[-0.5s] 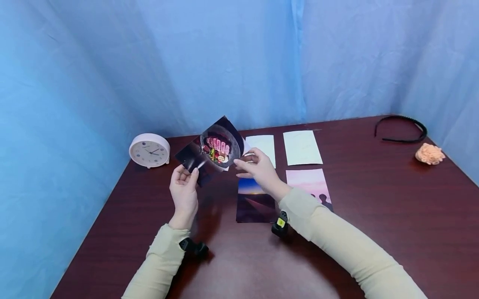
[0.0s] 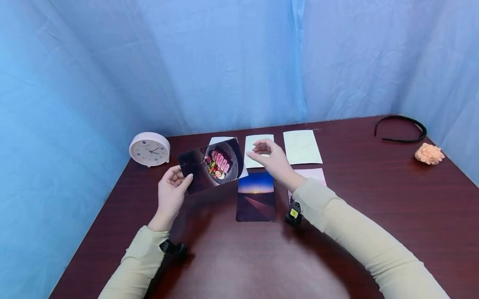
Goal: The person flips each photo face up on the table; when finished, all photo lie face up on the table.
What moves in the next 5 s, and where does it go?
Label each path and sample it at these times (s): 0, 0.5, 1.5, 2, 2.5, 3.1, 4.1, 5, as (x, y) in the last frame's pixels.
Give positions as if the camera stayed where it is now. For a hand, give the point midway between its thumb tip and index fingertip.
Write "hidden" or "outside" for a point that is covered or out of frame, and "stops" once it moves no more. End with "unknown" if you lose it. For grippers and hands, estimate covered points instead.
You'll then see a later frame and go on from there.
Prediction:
steak dish photo: (213, 165) (216, 190) (208, 200) (211, 182) (213, 180) (211, 188) (208, 193) (212, 200)
left hand: (195, 172) (198, 179) (200, 169) (192, 166) (201, 182) (202, 188) (201, 193) (202, 182)
right hand: (254, 149) (240, 166) (232, 198) (232, 183) (232, 175) (229, 182) (230, 188) (237, 182)

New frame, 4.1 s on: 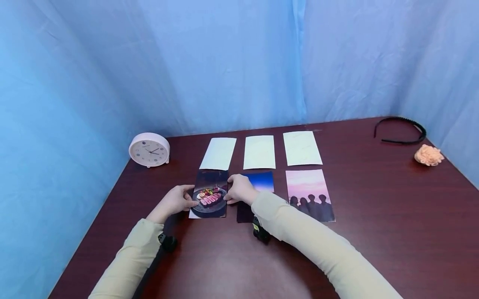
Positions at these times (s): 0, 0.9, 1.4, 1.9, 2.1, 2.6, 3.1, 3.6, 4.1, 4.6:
photo of people by buildings: (260, 152) (260, 152) (260, 152) (260, 152) (260, 152) (260, 152) (257, 152) (257, 150) (256, 151) (252, 145)
left hand: (200, 193) (202, 182) (227, 161) (249, 152) (253, 153) (256, 157) (256, 161) (258, 162) (255, 158) (245, 141)
right hand: (230, 189) (236, 183) (263, 160) (271, 151) (271, 151) (268, 156) (265, 157) (263, 160) (267, 158) (269, 148)

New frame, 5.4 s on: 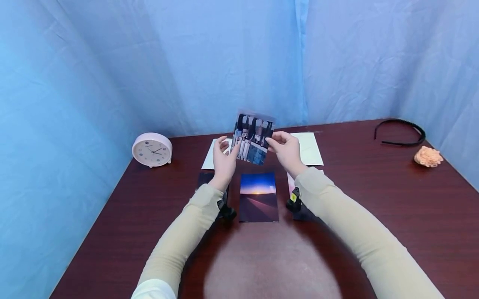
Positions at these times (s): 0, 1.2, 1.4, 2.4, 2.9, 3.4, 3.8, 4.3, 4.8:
photo of people by buildings: (252, 138) (261, 129) (258, 131) (264, 149) (256, 154) (256, 146) (258, 141) stops
left hand: (237, 141) (246, 146) (244, 147) (244, 148) (231, 138) (246, 151) (253, 155) stops
right hand: (271, 137) (276, 141) (282, 140) (290, 140) (281, 157) (280, 157) (279, 155) (278, 151) (279, 149)

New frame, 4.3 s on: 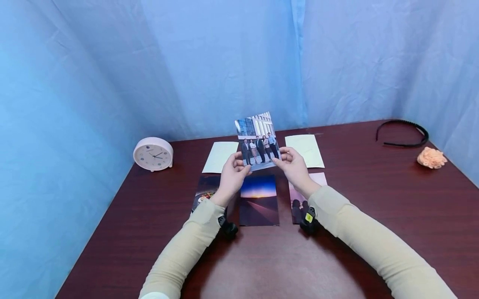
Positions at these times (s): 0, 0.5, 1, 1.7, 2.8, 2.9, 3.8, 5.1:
photo of people by buildings: (258, 142) (260, 142) (262, 144) (260, 147) (260, 156) (260, 156) (256, 155) (256, 155)
left hand: (250, 158) (251, 156) (251, 155) (251, 157) (250, 165) (250, 165) (250, 159) (283, 151)
right hand: (278, 154) (279, 152) (282, 153) (279, 155) (278, 164) (278, 164) (286, 158) (318, 153)

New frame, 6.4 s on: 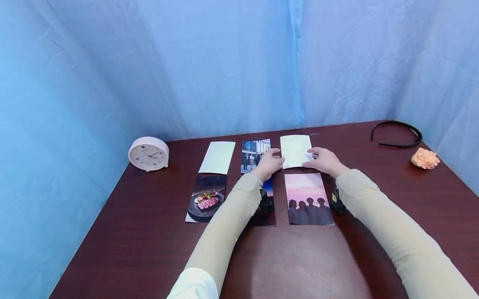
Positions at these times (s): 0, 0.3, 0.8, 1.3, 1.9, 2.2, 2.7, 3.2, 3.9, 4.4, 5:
family portrait photo: (297, 152) (297, 152) (297, 152) (299, 151) (300, 150) (300, 146) (299, 134) (298, 127) (288, 132) (286, 141) (290, 158)
left hand: (286, 154) (287, 155) (288, 156) (293, 158) (291, 148) (285, 137) (269, 141) (271, 147) stops
right hand: (308, 158) (308, 161) (308, 164) (307, 157) (316, 149) (318, 140) (316, 133) (315, 136) (305, 142) (324, 137) (315, 147)

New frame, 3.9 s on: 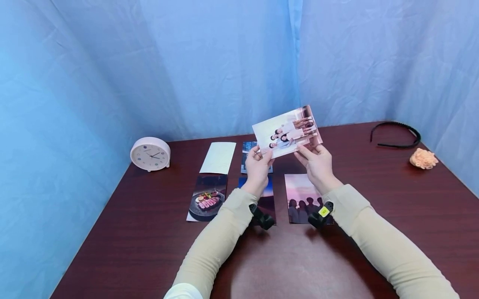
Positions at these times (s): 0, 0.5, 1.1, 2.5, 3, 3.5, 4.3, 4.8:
family portrait photo: (287, 132) (286, 141) (290, 158) (292, 139) (290, 139) (289, 141) (288, 138) (293, 140)
left hand: (271, 147) (268, 149) (271, 150) (268, 147) (277, 158) (276, 162) (276, 161) (280, 159)
right hand: (304, 142) (323, 137) (314, 147) (309, 146) (306, 146) (304, 148) (311, 157) (313, 158)

